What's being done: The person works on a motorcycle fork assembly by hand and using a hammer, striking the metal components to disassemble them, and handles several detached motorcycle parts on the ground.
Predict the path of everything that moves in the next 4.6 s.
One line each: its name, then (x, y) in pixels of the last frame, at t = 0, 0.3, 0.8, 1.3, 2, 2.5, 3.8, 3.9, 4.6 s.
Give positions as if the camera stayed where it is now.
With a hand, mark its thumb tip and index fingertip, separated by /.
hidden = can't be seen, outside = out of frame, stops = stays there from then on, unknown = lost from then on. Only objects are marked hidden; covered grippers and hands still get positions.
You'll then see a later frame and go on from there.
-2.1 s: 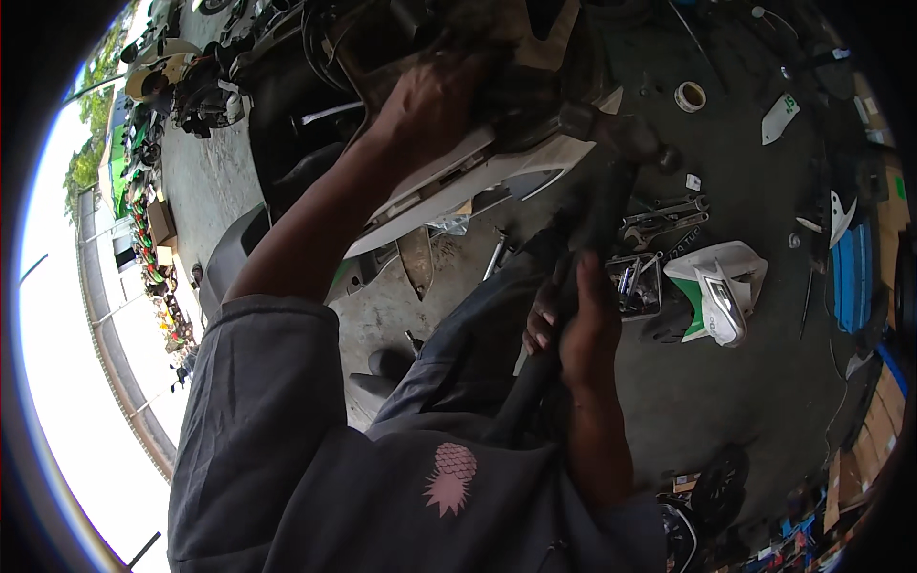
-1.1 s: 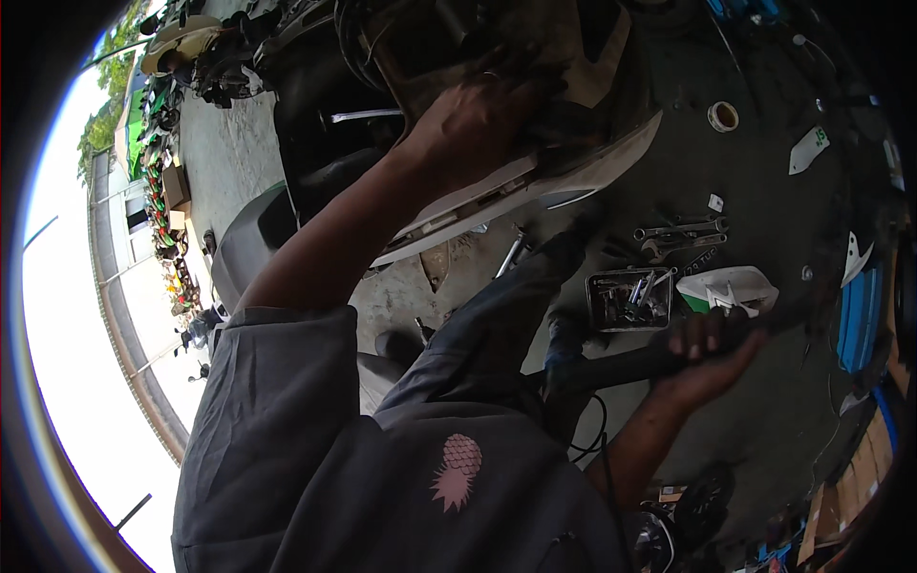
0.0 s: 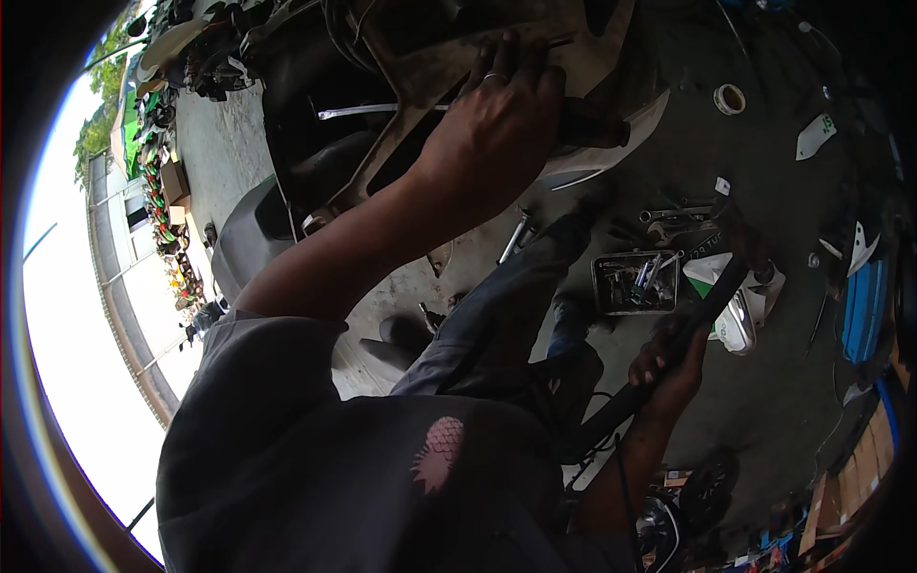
ball-peen hammer with dark handle: (702, 312) (700, 315) (694, 315) (689, 314) (718, 309) (646, 283) (682, 318) (682, 318) (670, 312)
large flat screwdriver with brown handle: (466, 112) (465, 110) (465, 108) (464, 111) (465, 98) (469, 93) (461, 141) (463, 137) (462, 115)
left hand: (544, 111)/(544, 79) (549, 113)/(544, 83) (545, 112)/(542, 82) (548, 114)/(544, 82) (554, 149)/(560, 50) (568, 175)/(542, 19) (529, 202)/(502, 127) (536, 194)/(502, 125) (553, 167)/(514, 111)
right hand: (715, 326)/(675, 324) (712, 329)/(674, 325) (704, 328)/(666, 324) (700, 327)/(660, 324) (736, 339)/(689, 326) (658, 298)/(613, 312) (684, 342)/(651, 340) (682, 341)/(649, 341) (676, 335)/(634, 337)

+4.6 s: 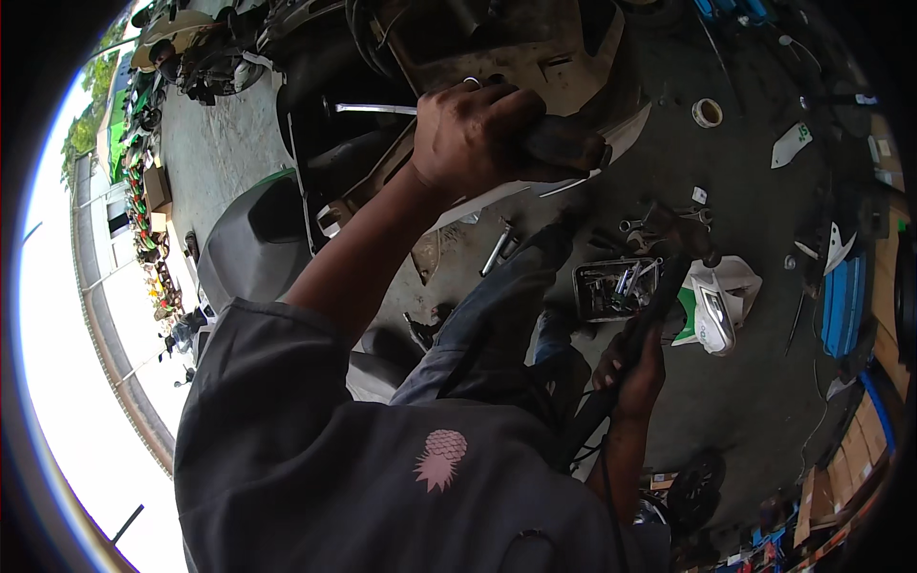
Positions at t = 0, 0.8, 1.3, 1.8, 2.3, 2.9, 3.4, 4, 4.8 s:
ball-peen hammer with dark handle: (656, 305) (729, 401) (687, 352) (672, 329) (748, 421) (684, 327) (660, 305) (593, 265) hidden
large flat screwdriver with brown handle: (473, 125) (469, 120) (468, 121) (474, 112) (463, 116) (462, 101) (461, 97) (434, 85) (435, 441)
left hand: (552, 174)/(520, 123) (544, 127)/(526, 117) (556, 132)/(541, 107) (562, 137)/(534, 99) (553, 141)/(532, 96) (550, 110)/(525, 91) (543, 107)/(528, 78) (532, 110)/(510, 58) (486, 548)/(513, 529)
right hand: (663, 326)/(624, 330) (765, 410)/(750, 379) (721, 354)/(688, 329) (686, 340)/(645, 320) (777, 422)/(758, 392) (699, 340)/(655, 333) (669, 318)/(625, 317) (634, 300)/(595, 312) (736, 389)/(724, 401)

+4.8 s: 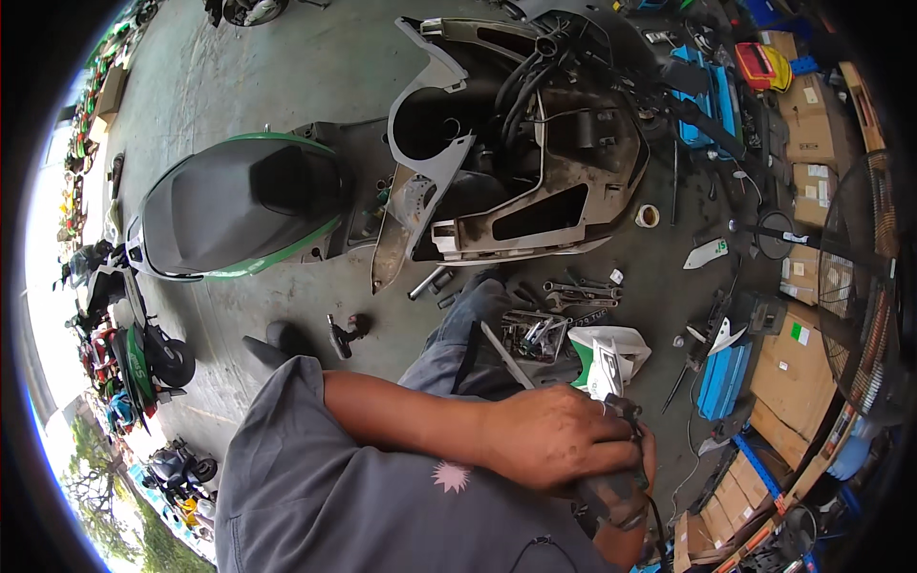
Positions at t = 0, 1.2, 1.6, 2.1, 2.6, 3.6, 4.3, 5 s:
ball-peen hammer with dark handle: hidden (698, 409) (702, 473) (609, 497) (635, 468) (753, 266) (656, 234) (603, 213)
large flat screwdriver with brown handle: (552, 415) (489, 100) (508, 149) (463, 148) (478, 139) (715, 374) (637, 335) (593, 261)
left hand: (593, 474)/(623, 447) (492, 98)/(497, 90) (491, 158)/(487, 152) (481, 169)/(483, 161) (498, 150)/(482, 143) (725, 372)/(713, 371) (643, 333)/(634, 331) (603, 273)/(594, 266)
right hand: (638, 422)/(629, 430) (710, 417)/(693, 401) (700, 489)/(690, 470) (627, 485)/(615, 485) (653, 451)/(643, 451) (756, 271)/(755, 261) (661, 240)/(652, 224) (608, 218)/(599, 206)

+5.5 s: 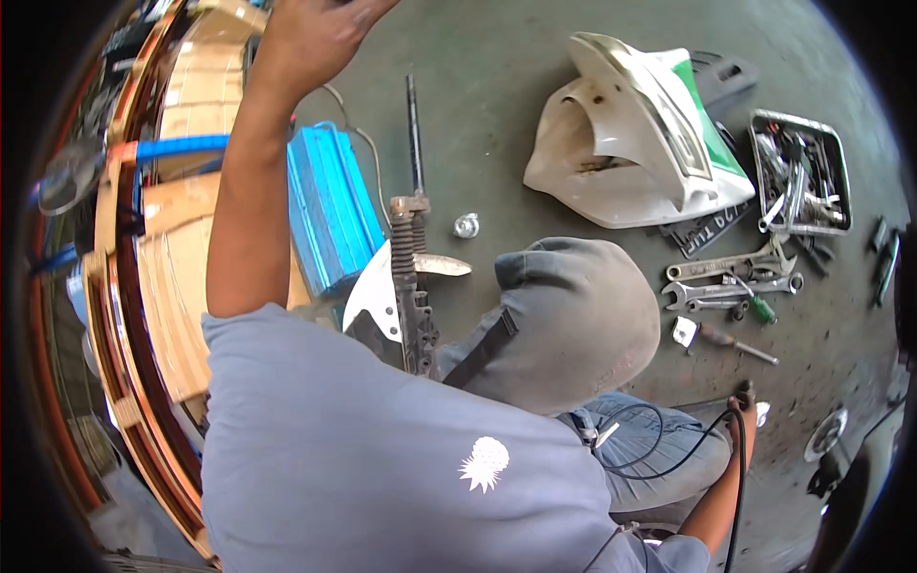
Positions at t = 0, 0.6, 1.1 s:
ball-peen hammer with dark handle: (744, 397) (746, 373) (723, 367)
motorcycle fork assembly with white fender: (408, 258) (436, 242) (429, 231)
left hand: outside (436, 149)/(419, 163) (438, 130)/(433, 153)
right hand: (732, 397)/(738, 393) (736, 371)/(742, 361) (712, 366)/(719, 356)

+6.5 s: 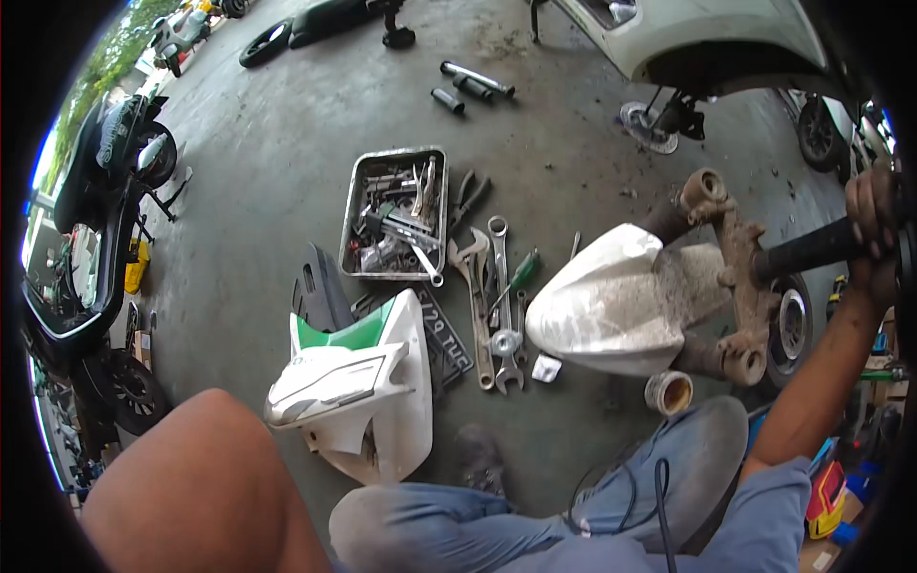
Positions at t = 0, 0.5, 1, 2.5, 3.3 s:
motorcycle fork assembly with white fender: hidden (730, 321) hidden (665, 280) (684, 278)

